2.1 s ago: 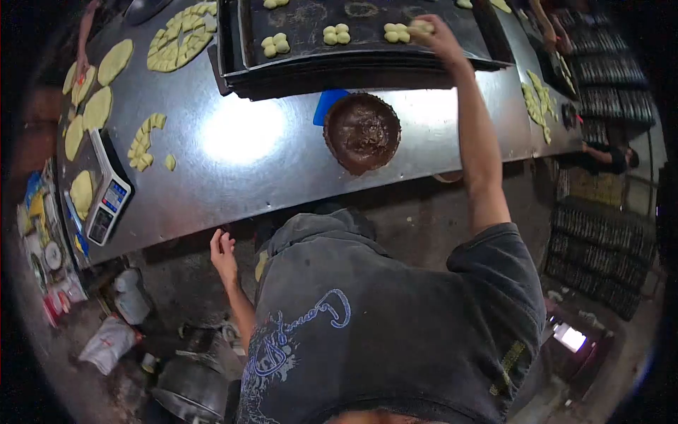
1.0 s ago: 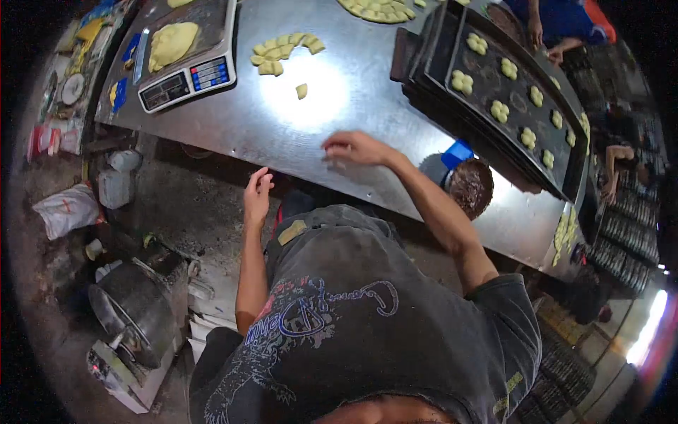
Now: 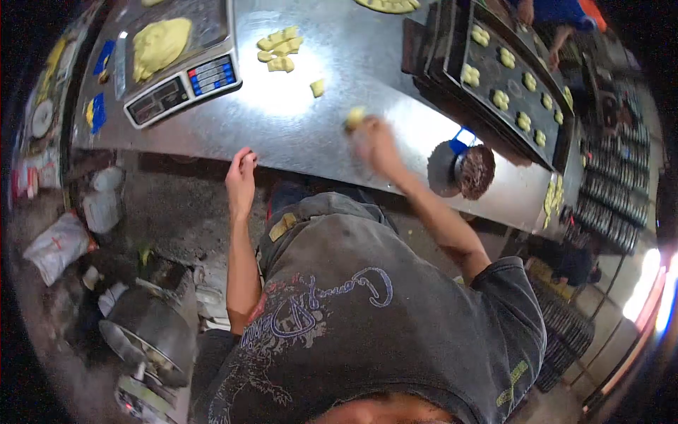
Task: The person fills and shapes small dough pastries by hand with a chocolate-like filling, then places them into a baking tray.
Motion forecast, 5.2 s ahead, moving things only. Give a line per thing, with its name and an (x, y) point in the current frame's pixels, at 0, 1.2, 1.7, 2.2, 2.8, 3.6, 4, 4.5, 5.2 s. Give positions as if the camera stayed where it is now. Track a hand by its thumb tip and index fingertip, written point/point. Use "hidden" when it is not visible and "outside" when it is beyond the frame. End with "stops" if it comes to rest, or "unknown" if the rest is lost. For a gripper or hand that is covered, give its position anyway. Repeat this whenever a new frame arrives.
small yellow dough piece: (357, 114) (477, 193) (472, 194) (460, 170) (440, 154) hidden hidden (454, 184) (415, 157)
small yellow dough piece: (354, 119) (352, 138) stops
left hand: (250, 156)/(250, 149) (505, 212)/(506, 184) (486, 213)/(484, 186) (457, 173)/(453, 177) (453, 173)/(450, 156) (472, 170)/(464, 169) (482, 191)/(482, 181) (483, 196)/(478, 200) (418, 173)/(398, 157)
right hand: (366, 130)/(366, 119) (477, 200)/(474, 192) (489, 197)/(484, 194) (477, 169)/(469, 171) (465, 182)/(468, 164) (480, 193)/(481, 182) (481, 189)/(478, 184) (478, 209)/(484, 202) (427, 175)/(434, 163)

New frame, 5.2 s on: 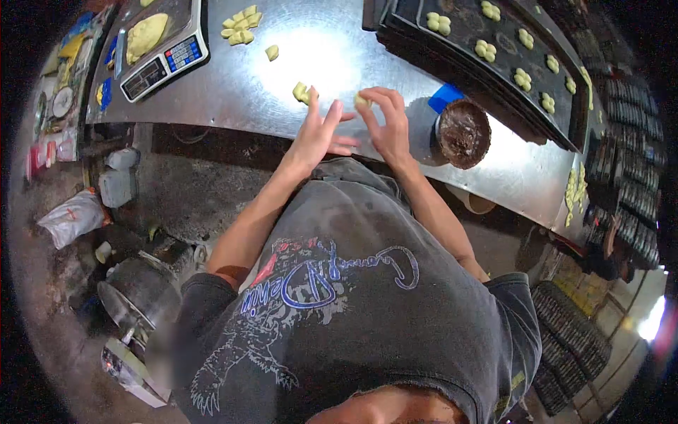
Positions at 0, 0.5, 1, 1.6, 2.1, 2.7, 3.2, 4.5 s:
small yellow dough piece: (308, 96) (307, 94) (363, 104) (439, 178) (442, 138) (414, 119) (368, 74) (445, 123)
left hand: (326, 95)/(325, 94) (295, 117)/(296, 97) (352, 71)/(368, 61) (471, 207)/(483, 167) (430, 128)/(424, 136) (412, 115)/(415, 116) (341, 67)/(358, 58) (453, 128)/(459, 121)
right hand: (360, 110)/(364, 93) (303, 101)/(304, 86) (363, 113)/(366, 100) (463, 167)/(457, 156) (449, 136)/(451, 135) (435, 116)/(423, 116) (396, 78)/(383, 64) (457, 134)/(459, 131)

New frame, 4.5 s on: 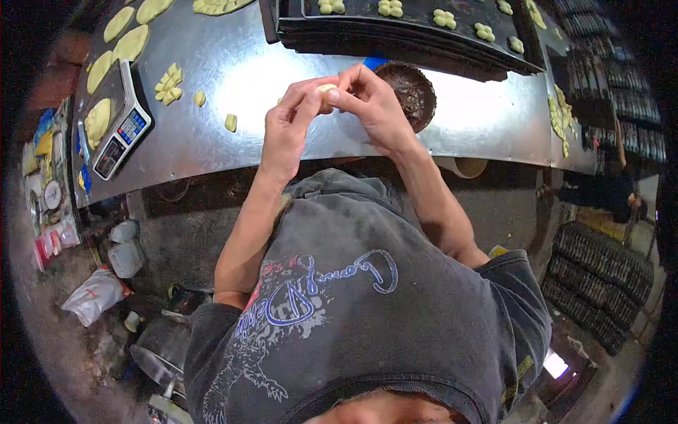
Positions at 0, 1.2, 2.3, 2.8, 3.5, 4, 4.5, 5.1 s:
small yellow dough piece: (327, 92) (258, 124) (276, 121) stops
small yellow dough piece: (231, 123) (231, 123) (206, 135) (270, 87) (399, 111) (381, 94) (296, 92) (304, 77)
left hand: (318, 92)/(332, 82) (219, 129)/(247, 131) (186, 142)/(191, 134) (257, 99)/(255, 85) (371, 109)/(360, 110) (351, 90)/(367, 101) (264, 86)/(279, 84) (287, 83)/(295, 69)
right hand: (328, 95)/(337, 91) (257, 127)/(252, 111) (201, 143)/(192, 127) (267, 99)/(268, 87) (400, 109)/(401, 107) (392, 83)/(380, 90) (311, 75)/(301, 79) (312, 80)/(309, 76)

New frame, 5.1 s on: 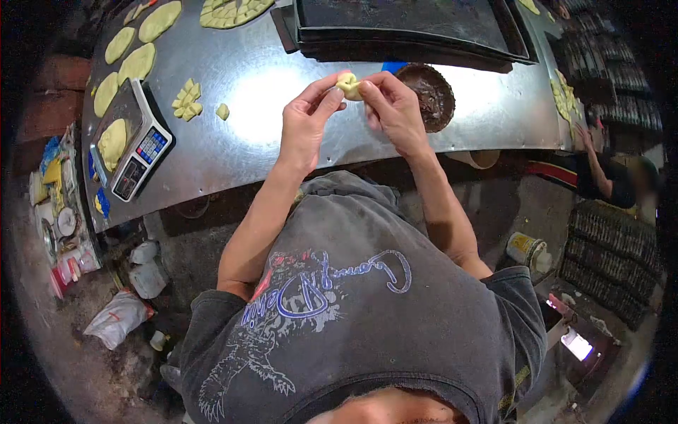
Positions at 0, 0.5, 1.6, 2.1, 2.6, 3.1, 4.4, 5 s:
small yellow dough piece: (349, 86) (366, 106) (333, 133) (322, 119) hidden hidden (348, 121) (348, 121)
small yellow dough piece: (222, 111) (222, 111) (222, 111) (222, 111) (222, 111) (235, 134) (427, 155) (409, 107)
left hand: (341, 92)/(345, 78) (362, 87)/(355, 75) (291, 124)/(351, 125) (276, 147)/(285, 151) (161, 316)/(158, 304) (159, 325)/(147, 289) (455, 163)/(445, 128) (381, 112)/(392, 119)
right hand: (362, 89)/(356, 85) (367, 119)/(371, 111) (329, 118)/(336, 115) (314, 131)/(318, 116) (234, 125)/(231, 113) (229, 130)/(228, 131) (432, 140)/(423, 137) (416, 97)/(411, 100)

